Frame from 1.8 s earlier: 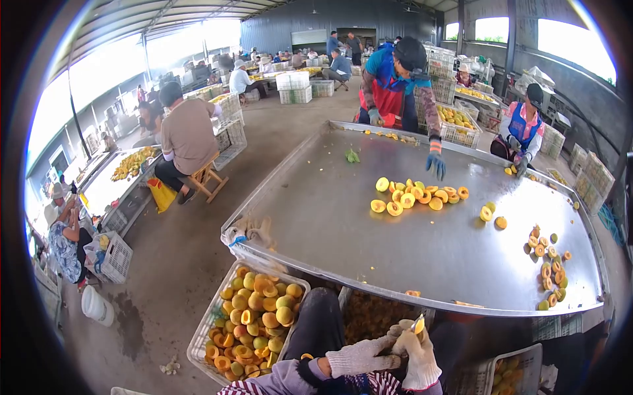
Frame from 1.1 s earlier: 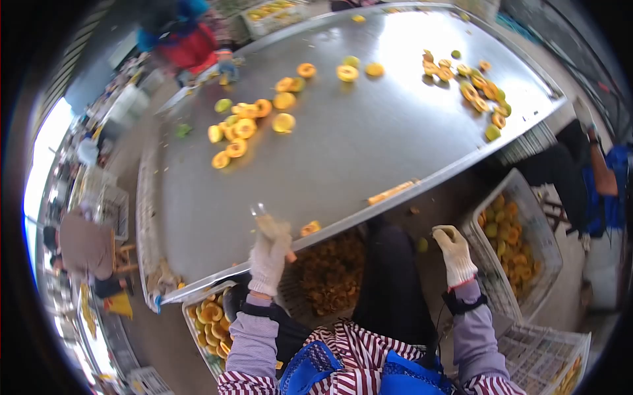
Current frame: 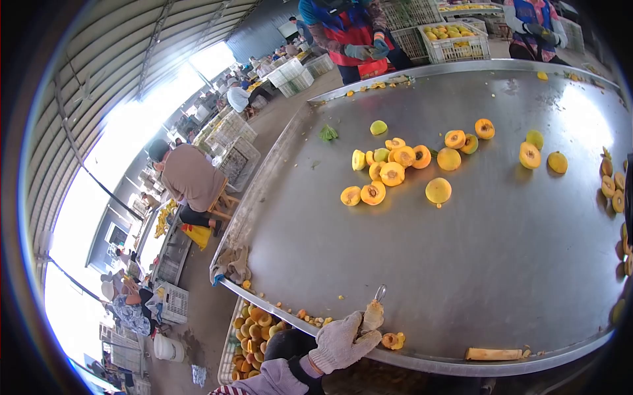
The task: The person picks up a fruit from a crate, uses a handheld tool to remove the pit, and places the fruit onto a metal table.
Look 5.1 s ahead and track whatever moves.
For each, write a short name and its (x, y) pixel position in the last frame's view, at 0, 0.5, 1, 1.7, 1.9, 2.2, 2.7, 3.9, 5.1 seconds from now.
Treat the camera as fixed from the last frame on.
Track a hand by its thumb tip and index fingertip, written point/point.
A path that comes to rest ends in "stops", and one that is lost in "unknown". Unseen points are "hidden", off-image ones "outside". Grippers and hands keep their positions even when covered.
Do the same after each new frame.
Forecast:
metal loop pitting tool: (374, 311) (374, 311) (315, 381) outside outside outside outside outside outside
yellow peach half: hidden outside outside (292, 394) (250, 375) outside (227, 370) (220, 372) (223, 380)
left hand: (378, 333)/(365, 324) (374, 334)/(363, 327) outside outside/(309, 374) (239, 381)/(264, 369) outside (218, 373)/(235, 361) (210, 376)/(225, 359) outside
right hand: (495, 365)/(501, 360) outside outside outside/(295, 388) outside/(281, 384) outside/(267, 378) outside/(297, 385) outside/(246, 394) outside

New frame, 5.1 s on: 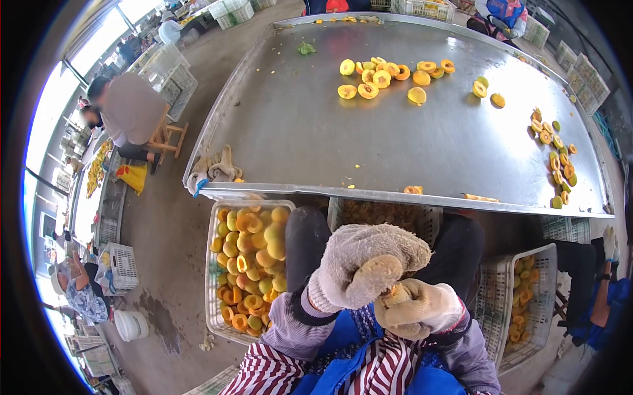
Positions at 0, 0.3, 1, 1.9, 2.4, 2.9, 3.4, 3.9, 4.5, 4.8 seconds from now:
metal loop pitting tool: (389, 291) (395, 265) (395, 170) (396, 169) (393, 167) (386, 168) (392, 167) stops
yellow peach half: (339, 232) (338, 236) (265, 251) hidden hidden hidden hidden hidden hidden hidden
left hand: (397, 250)/(413, 251) (315, 201)/(352, 207) (268, 262)/(261, 248) (245, 251)/(235, 236) (226, 292)/(220, 284) (243, 294)/(233, 289) (225, 247)/(209, 240) (244, 227)/(242, 218) (245, 310)/(232, 302) (240, 294)/(231, 286)
right hand: (383, 314)/(386, 321) (392, 297)/(390, 298) (387, 179)/(393, 184) (388, 177)/(396, 182) (388, 176)/(394, 180) (381, 179)/(387, 181) (386, 177)/(391, 180) (387, 177)/(393, 181) (382, 178)/(387, 175) (383, 178)/(388, 176)

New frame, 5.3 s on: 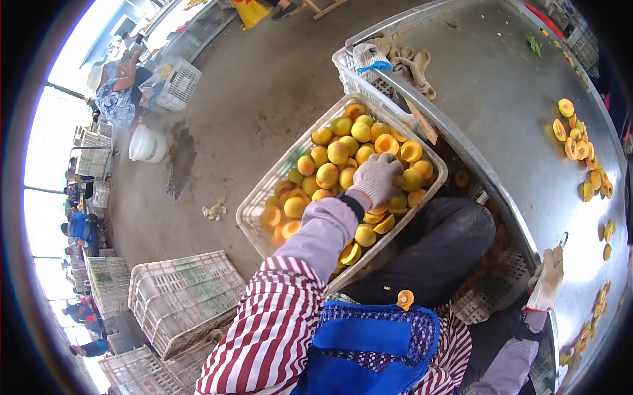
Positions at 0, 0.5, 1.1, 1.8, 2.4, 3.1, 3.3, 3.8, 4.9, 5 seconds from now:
left hand: (394, 190)/(397, 171) (303, 185)/(288, 169) (386, 202)/(368, 180) (292, 199)/(283, 190) (357, 190)/(362, 169) (282, 190)/(275, 180) (277, 205)/(265, 192) (339, 259)/(337, 234) (410, 141)/(406, 129) (399, 136)/(393, 128)

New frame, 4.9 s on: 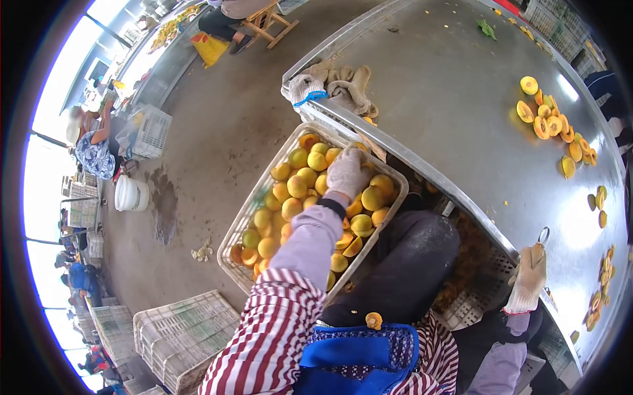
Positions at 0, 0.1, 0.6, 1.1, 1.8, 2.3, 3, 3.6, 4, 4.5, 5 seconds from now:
metal loop pitting tool: (540, 244) (540, 244) (540, 244) (538, 248) (534, 246) (527, 265) hidden hidden hidden (568, 261) (558, 236)
left hand: (363, 162)/(356, 151) (347, 161)/(341, 154) (365, 180)/(367, 167) (360, 202)/(356, 178) (399, 241)/(399, 204) (444, 378)/(470, 350) (412, 374)/(431, 356) (417, 394)/(430, 372) (469, 365)/(478, 342) (567, 228)/(569, 207) (563, 126)/(562, 104)
right hand: (528, 247)/(527, 248) (527, 247)/(526, 249) (529, 247)/(527, 249) (528, 250)/(528, 250) (526, 252)/(528, 257) (526, 276)/(532, 264) unknown

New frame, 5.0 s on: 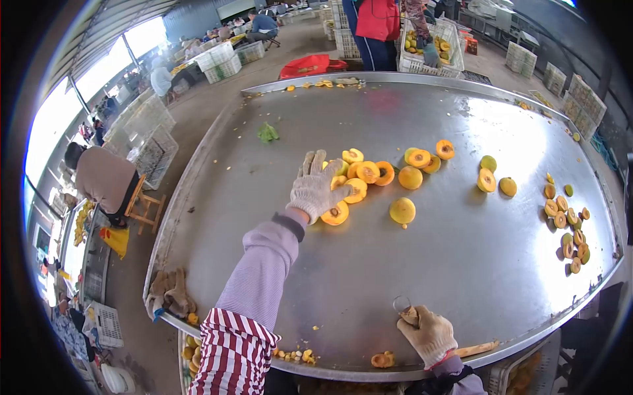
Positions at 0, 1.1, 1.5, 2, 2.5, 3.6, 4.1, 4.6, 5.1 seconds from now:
metal loop pitting tool: (408, 312) (415, 311) (419, 306) (423, 302) (418, 306) outside outside outside outside
yellow peach half: hidden hidden hidden hidden (287, 313) outside outside outside outside
green peach half: hidden (348, 264) (331, 331) stops
orange peach half: hidden (369, 266) (369, 266) (370, 328) (364, 336) stops
yellow peach half: (403, 210) (408, 226) (394, 307) stops
yellow peach half: hidden (390, 275) (405, 354) stops
left hand: (350, 191)/(340, 164) (408, 234)/(417, 215) (345, 172)/(337, 164) (368, 306)/(379, 288) (277, 320)/(273, 293) outside outside outside outside
right hand: (404, 321)/(414, 317) (406, 317)/(416, 312) (409, 313)/(417, 309) (414, 312)/(421, 308) (410, 316)/(417, 308) outside unknown

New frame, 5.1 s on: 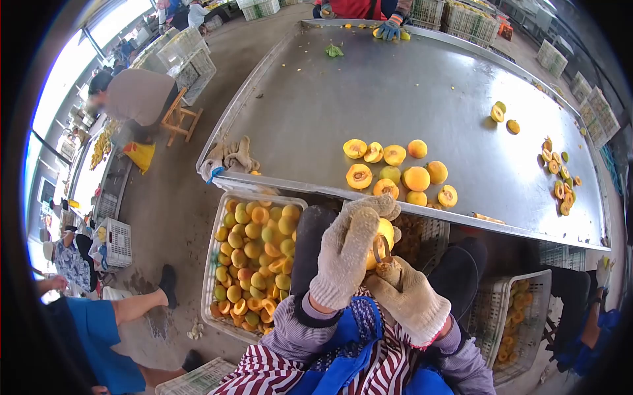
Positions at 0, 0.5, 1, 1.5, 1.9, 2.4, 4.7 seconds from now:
metal loop pitting tool: (384, 260) (424, 234) (381, 252) (379, 254) (386, 257) (399, 270) hidden
yellow peach half: (380, 240) (387, 238) (356, 228) (379, 232) (395, 233) (412, 238) hidden
left hand: (371, 217)/(385, 204) (389, 243)/(381, 202) (340, 215)/(361, 202) (358, 226)/(369, 203) (382, 213)/(394, 207) (407, 233)/(414, 223) (392, 185)/(391, 162)
right hand: (368, 283)/(378, 274) (404, 249)/(403, 246) (372, 275)/(382, 263) (366, 275)/(375, 261) (374, 275)/(380, 286) (391, 292)/(394, 303) (394, 224)/(393, 218)

